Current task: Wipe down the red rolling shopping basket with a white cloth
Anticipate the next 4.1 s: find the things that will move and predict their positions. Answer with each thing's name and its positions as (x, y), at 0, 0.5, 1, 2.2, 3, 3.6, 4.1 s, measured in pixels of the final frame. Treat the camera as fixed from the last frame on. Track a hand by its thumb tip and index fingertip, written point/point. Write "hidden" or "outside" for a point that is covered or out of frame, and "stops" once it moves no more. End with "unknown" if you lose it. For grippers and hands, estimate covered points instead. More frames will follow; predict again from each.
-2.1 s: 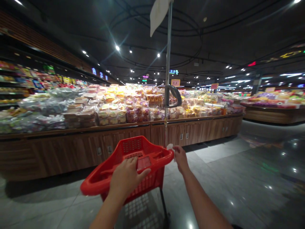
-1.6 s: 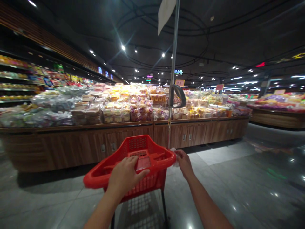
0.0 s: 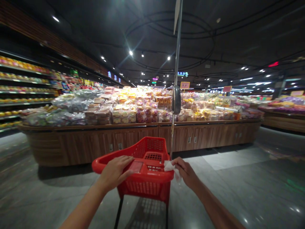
red rolling shopping basket: (145, 167) (145, 168) (149, 168) (163, 165) (162, 167) stops
white cloth: (171, 168) (161, 173) (173, 171) (161, 174) (162, 172) (154, 171) (140, 170)
left hand: (133, 171)/(134, 159) (146, 181)/(148, 170) (159, 186)/(152, 187) (146, 169)/(146, 173) (148, 168)/(142, 175) (139, 167)/(134, 175) (135, 170)/(132, 174)
right hand: (176, 165)/(172, 166) (167, 173)/(162, 175) (178, 163)/(174, 164) (162, 184)/(157, 178) (165, 171)/(161, 168) (154, 173)/(149, 172) (143, 167)/(136, 171)

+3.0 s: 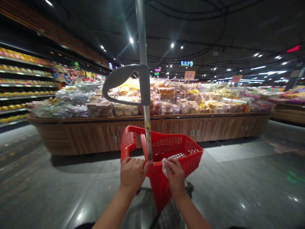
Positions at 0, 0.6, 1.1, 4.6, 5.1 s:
white cloth: (165, 166) (156, 165) (142, 163) (133, 147) (141, 140)
left hand: (150, 161)/(144, 168) (141, 161)/(135, 168) (136, 163)/(133, 167) (127, 163)/(121, 167) (127, 162)/(122, 166)
right hand: (167, 165)/(163, 162) (156, 167)/(152, 166) (145, 161)/(138, 164) (135, 154)/(133, 153) (138, 149)/(138, 144)

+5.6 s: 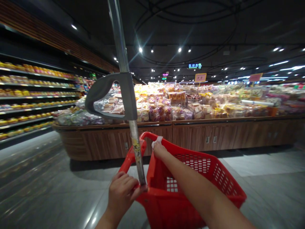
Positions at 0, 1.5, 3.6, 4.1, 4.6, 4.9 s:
red rolling shopping basket: (183, 183) (184, 190) (186, 192) stops
white cloth: (157, 142) (189, 185) hidden outside outside outside
left hand: (143, 184)/(136, 188) (141, 175)/(135, 178) unknown
right hand: (149, 150)/(150, 145) (198, 198)/(187, 183) (186, 189)/(188, 196) outside outside outside/(214, 209)

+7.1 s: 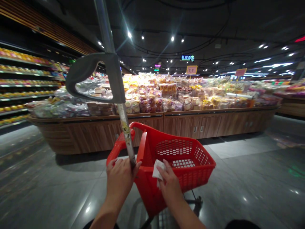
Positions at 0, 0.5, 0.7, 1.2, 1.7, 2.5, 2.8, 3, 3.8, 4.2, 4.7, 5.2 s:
white cloth: (158, 170) (160, 170) (151, 170) (147, 168) (152, 166) (172, 169) (171, 160) (160, 165) (169, 165) (169, 168) (150, 165) (178, 167)
left hand: (137, 163)/(133, 166) (136, 160)/(132, 164) (137, 159)/(132, 163) (135, 158)/(132, 161) (136, 158)/(131, 161) (133, 157)/(127, 156) (148, 167)/(149, 165) (153, 165)/(152, 166) (148, 164)/(152, 163) (139, 166)/(143, 158) (132, 161)/(129, 163) (142, 166)/(139, 158)
right hand: (163, 179)/(155, 165) (166, 175)/(157, 163) (157, 176)/(147, 163) (151, 173)/(143, 161) (155, 174)/(147, 161) (177, 175)/(168, 164) (171, 164)/(168, 156) (161, 168)/(158, 163) (169, 168)/(164, 164) (170, 169)/(164, 163) (151, 168)/(144, 163) (181, 169)/(175, 164)

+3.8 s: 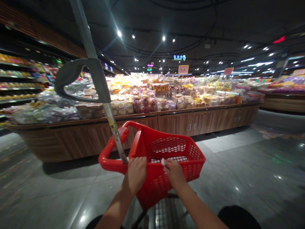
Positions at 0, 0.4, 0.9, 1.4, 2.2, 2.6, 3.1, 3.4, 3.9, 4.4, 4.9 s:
red rolling shopping basket: (158, 162) (159, 162) (157, 161) (157, 162) (154, 164) (152, 164) (151, 163) (150, 162) (150, 161) (146, 161) (146, 160)
white cloth: (163, 163) (164, 166) (144, 164) (172, 164) (173, 168) (186, 172) (192, 173) (182, 174) (191, 175) (190, 173) (187, 181)
left hand: (143, 164)/(147, 163) (134, 166)/(137, 158) (127, 162)/(123, 164) (136, 166)/(133, 159) (152, 169)/(152, 170) (151, 168)/(149, 170) (147, 166)/(144, 167) (146, 166)/(144, 166) (176, 173)/(173, 166) (179, 181)/(176, 180) (176, 183)/(173, 182)
right hand: (164, 166)/(158, 163) (165, 167)/(159, 162) (145, 167)/(139, 163) (175, 165)/(169, 162) (176, 174)/(169, 168) (187, 174)/(182, 169) (195, 176)/(188, 170) (184, 177)/(178, 170) (192, 180)/(187, 173) (194, 177)/(188, 175) (191, 184)/(184, 181)

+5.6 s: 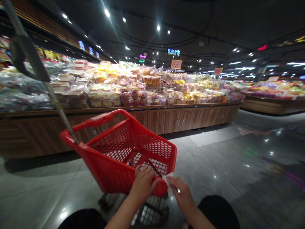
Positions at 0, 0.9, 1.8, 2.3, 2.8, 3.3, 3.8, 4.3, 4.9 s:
white cloth: (169, 179) (171, 160) (169, 171) (163, 173) (159, 176) (163, 172) (163, 171) (164, 169) (158, 174)
left hand: (158, 178)/(156, 178) (154, 184)/(150, 183) (149, 192)/(145, 183) (161, 181)/(160, 183) (150, 185)/(149, 190) (148, 189)/(146, 194) (142, 196)/(139, 201) (151, 185)/(150, 184) (151, 185)/(149, 190)
right hand: (171, 184)/(165, 180) (174, 162)/(169, 160) (172, 176)/(167, 172) (165, 178)/(161, 172) (163, 181)/(156, 175) (167, 177)/(160, 172) (168, 177)/(161, 173) (168, 178)/(162, 172) (164, 177)/(157, 174)

